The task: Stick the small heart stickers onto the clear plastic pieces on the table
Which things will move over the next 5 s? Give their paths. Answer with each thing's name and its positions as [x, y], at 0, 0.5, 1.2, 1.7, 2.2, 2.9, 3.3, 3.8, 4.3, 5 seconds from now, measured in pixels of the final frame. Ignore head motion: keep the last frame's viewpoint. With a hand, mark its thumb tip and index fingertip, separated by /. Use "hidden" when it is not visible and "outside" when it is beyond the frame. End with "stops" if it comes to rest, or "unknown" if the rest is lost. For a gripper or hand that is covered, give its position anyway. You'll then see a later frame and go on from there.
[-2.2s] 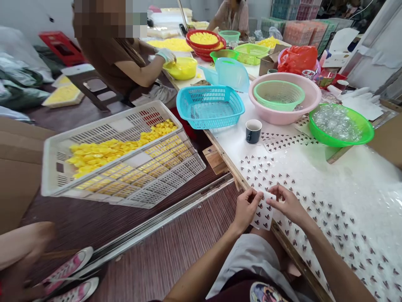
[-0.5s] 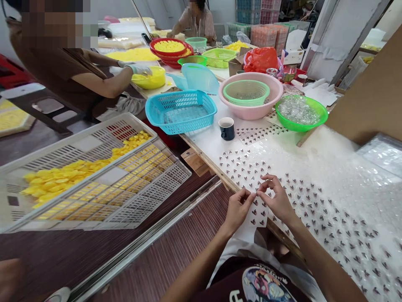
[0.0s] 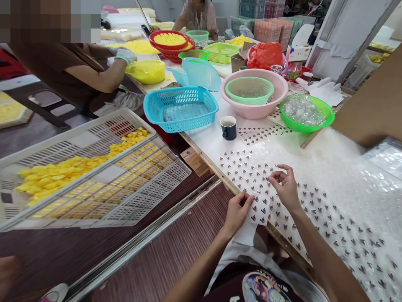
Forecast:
white sticker strip with dark hearts: [259, 211] [256, 209] [256, 209] [257, 209] [256, 211] [255, 210] [252, 209] [251, 212] [250, 211] [252, 206]
right hand: [270, 176]/[277, 167] [264, 154]/[269, 145] [255, 157]/[257, 147] [255, 159]/[251, 151] [262, 153]/[262, 155] [261, 158]/[261, 158] [256, 192]/[258, 191] [264, 193]/[264, 195] [256, 187]/[258, 178] [258, 152]/[261, 143]

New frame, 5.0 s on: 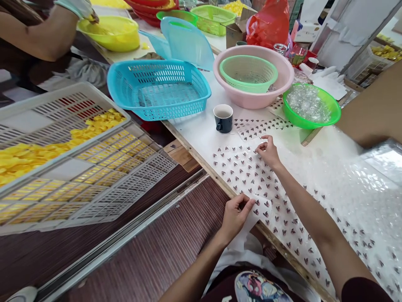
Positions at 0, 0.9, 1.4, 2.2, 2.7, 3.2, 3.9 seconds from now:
white sticker strip with dark hearts: [252, 215] [253, 215] [252, 214] [251, 219] [252, 226] [253, 222] [248, 224]
left hand: [254, 200]/[250, 210] [254, 200]/[249, 209] [253, 200]/[250, 210] [253, 197]/[252, 201] [255, 196]/[253, 201] [254, 197]/[253, 204] [254, 199]/[253, 206]
right hand: [258, 150]/[261, 139] [265, 148]/[264, 151] [263, 152]/[262, 152] [266, 199]/[266, 201] [268, 197]/[268, 199] [261, 186]/[264, 174] [260, 143]/[263, 133]

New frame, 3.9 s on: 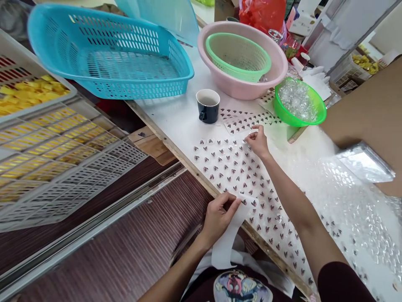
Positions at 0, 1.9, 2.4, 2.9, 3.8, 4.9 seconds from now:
white sticker strip with dark hearts: [232, 226] hidden hidden [231, 233] [252, 261] [240, 232]

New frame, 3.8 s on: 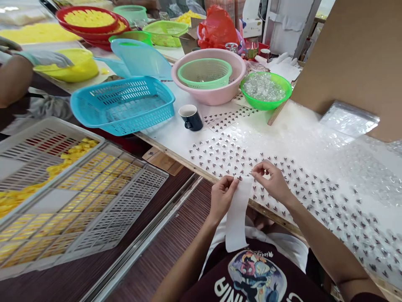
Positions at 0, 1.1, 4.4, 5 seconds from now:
white sticker strip with dark hearts: [238, 212] [230, 198] hidden hidden
left hand: [238, 180]/[238, 185] [233, 179]/[233, 186] [258, 171]/[258, 171] [215, 127]/[212, 123]
right hand: [252, 173]/[253, 174] [249, 145]/[251, 137] unknown

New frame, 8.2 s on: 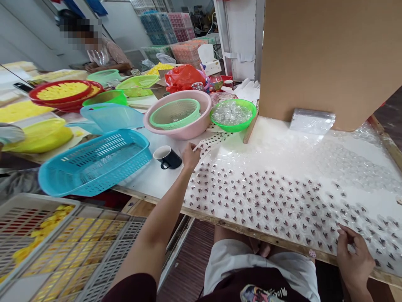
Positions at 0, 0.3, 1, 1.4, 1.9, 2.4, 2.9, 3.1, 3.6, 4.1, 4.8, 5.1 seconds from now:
white sticker strip with dark hearts: [210, 143] [216, 155] [208, 219] [218, 255] [219, 254] [225, 247] [225, 249] [224, 247] [219, 238] [213, 233] [217, 226] [217, 228]
left hand: [199, 150]/[198, 148] [208, 163]/[201, 158] [196, 196]/[183, 186] outside/[207, 232] [221, 237]/[222, 231] [232, 234]/[229, 228] [229, 224]/[228, 228] [228, 220]/[227, 227] [226, 212]/[226, 220] [216, 208]/[219, 215] stops
right hand: [343, 233]/[342, 228] [310, 209]/[310, 201] [218, 257]/[223, 224] [218, 255]/[225, 212] [230, 237]/[230, 227] [235, 228]/[239, 228] [237, 224]/[238, 224] [238, 220]/[237, 221] [225, 204]/[225, 190] [213, 155]/[215, 146] [213, 158]/[207, 152] [210, 151]/[211, 152]

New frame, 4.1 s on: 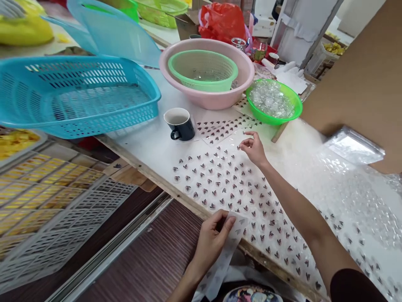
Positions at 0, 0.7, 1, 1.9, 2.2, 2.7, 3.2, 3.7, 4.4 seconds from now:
white sticker strip with dark hearts: [225, 252] [229, 240] [229, 242] [212, 248] [206, 236] [225, 249] [226, 244] [227, 243] [229, 229]
left hand: [235, 218]/[233, 227] [234, 218]/[233, 228] [233, 219]/[231, 229] [215, 215]/[217, 216] [221, 217]/[216, 226] [233, 225]/[235, 208] [232, 213]/[229, 221] [232, 212]/[229, 221] [228, 212]/[223, 223]
right hand: [241, 146]/[245, 135] [234, 146]/[230, 136] [234, 136]/[235, 138] [233, 147]/[232, 149] [217, 239]/[210, 219] [239, 221]/[242, 224] [240, 217]/[240, 214] [245, 209]/[245, 211] [248, 159]/[256, 148]

